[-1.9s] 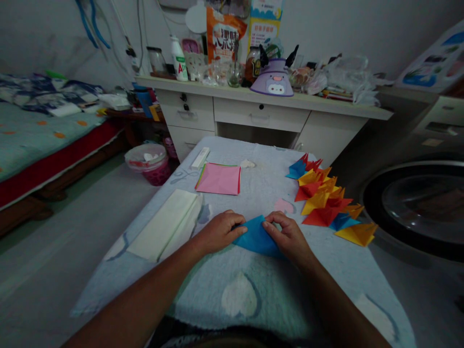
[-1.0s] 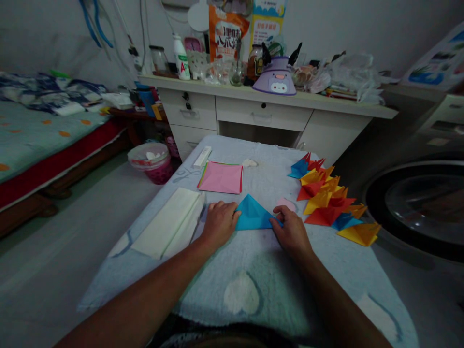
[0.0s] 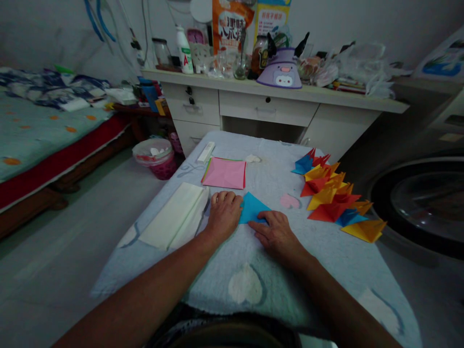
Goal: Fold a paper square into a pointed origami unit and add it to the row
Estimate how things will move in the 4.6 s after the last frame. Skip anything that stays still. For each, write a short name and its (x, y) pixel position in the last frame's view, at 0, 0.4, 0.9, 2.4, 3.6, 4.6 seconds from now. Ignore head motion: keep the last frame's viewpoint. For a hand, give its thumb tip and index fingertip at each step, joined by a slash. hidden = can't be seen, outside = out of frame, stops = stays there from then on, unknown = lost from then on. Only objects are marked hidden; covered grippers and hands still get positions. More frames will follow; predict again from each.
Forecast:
left hand: (241, 207)/(240, 203) (247, 227)/(249, 225) (232, 240)/(233, 228) (234, 240)/(235, 232) (236, 215)/(242, 211) (241, 239)/(248, 221)
right hand: (257, 233)/(248, 224) (256, 233)/(247, 223) (252, 240)/(247, 223) (284, 245)/(281, 223) (276, 221)/(274, 217) (270, 232)/(254, 221)

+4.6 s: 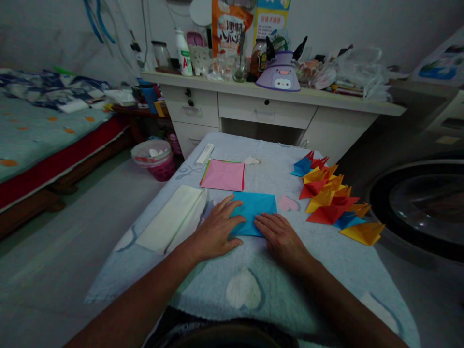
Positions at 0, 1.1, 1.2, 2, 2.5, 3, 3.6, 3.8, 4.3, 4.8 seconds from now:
left hand: (240, 242)/(246, 224) (233, 228)/(232, 230) (233, 228)/(231, 230) (232, 228)/(235, 224) (253, 253)/(258, 234) (252, 253)/(257, 234) (254, 252)/(259, 234) (251, 253)/(257, 235) (230, 258)/(235, 243) (234, 250)/(239, 239)
right hand: (269, 235)/(253, 224) (265, 220)/(270, 226) (264, 219)/(269, 225) (265, 218)/(269, 222) (265, 218)/(269, 222) (266, 217)/(269, 220) (259, 225)/(251, 224) (257, 225)/(251, 224) (258, 225)/(253, 222) (239, 225)/(253, 218)

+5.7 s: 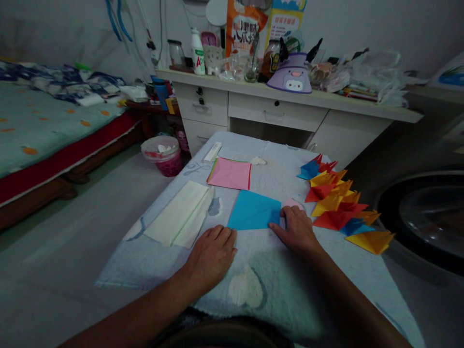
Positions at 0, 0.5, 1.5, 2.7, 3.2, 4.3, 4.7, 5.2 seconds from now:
blue origami paper: (255, 211) (255, 211) (258, 209) (266, 207) (264, 207) (260, 212) stops
left hand: (234, 248)/(237, 234) (231, 247)/(232, 237) (245, 230)/(251, 221) (241, 215)/(251, 214) (254, 230)/(255, 230) (240, 232)/(241, 232) (239, 228)/(239, 230) (239, 225)/(237, 227)
right hand: (271, 223)/(280, 217) (280, 223)/(288, 216) (284, 214)/(279, 211) (268, 234)/(267, 213) (263, 237)/(262, 214) (270, 234)/(263, 229) (273, 223)/(275, 226) (274, 222)/(279, 225)

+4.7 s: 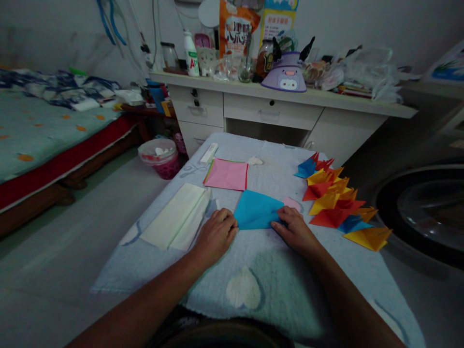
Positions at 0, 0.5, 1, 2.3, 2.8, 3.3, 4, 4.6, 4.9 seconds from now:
left hand: (237, 229)/(237, 231) (237, 225)/(235, 228) (257, 248)/(263, 237) (259, 256)/(265, 236) (256, 257)/(260, 236) (235, 257)/(238, 240) (241, 251)/(243, 231) (237, 250)/(240, 233) (236, 249)/(238, 233)
right hand: (271, 223)/(273, 225) (272, 221)/(277, 225) (271, 220)/(276, 222) (273, 222)/(266, 217) (266, 228)/(258, 225) (258, 235)/(255, 226) (256, 246)/(248, 227) (288, 246)/(278, 229) (292, 241)/(282, 232)

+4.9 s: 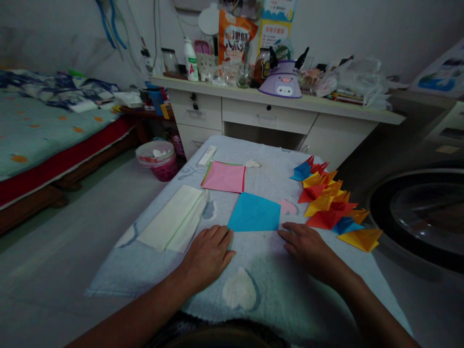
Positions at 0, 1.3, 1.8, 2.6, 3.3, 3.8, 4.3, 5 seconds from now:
blue origami paper: (254, 214) (255, 211) (256, 213) (255, 211) (263, 218) (260, 217) stops
left hand: (232, 251)/(234, 235) (240, 243)/(246, 237) (241, 240)/(243, 240) (256, 232)/(263, 222) (243, 246)/(253, 239) (247, 243)/(249, 237) (241, 238)/(243, 240) (240, 234)/(237, 236)
right hand: (287, 243)/(277, 234) (261, 241)/(254, 234) (278, 228)/(276, 223) (274, 231)/(275, 231) (287, 234)/(273, 219) (276, 238)/(268, 235) (272, 240)/(264, 236) (270, 228)/(276, 230)

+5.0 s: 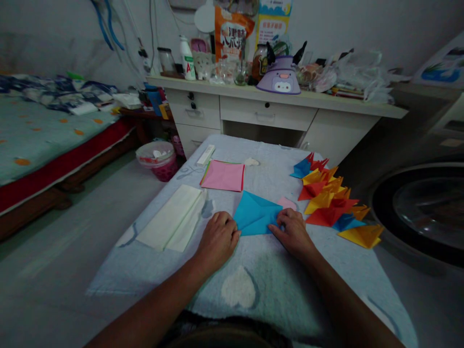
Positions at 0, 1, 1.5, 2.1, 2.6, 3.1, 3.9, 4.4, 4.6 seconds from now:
left hand: (239, 232)/(237, 234) (257, 256)/(260, 238) (257, 254)/(260, 237) (247, 256)/(249, 241) (234, 257)/(237, 242) (230, 252)/(232, 243) (227, 248)/(229, 245) stops
right hand: (270, 225)/(276, 228) (272, 223)/(277, 228) (273, 224)/(275, 220) (262, 230)/(261, 228) (243, 229)/(258, 220) (252, 230)/(265, 220) (279, 229)/(283, 221) (284, 229)/(285, 223) (287, 228)/(285, 223)

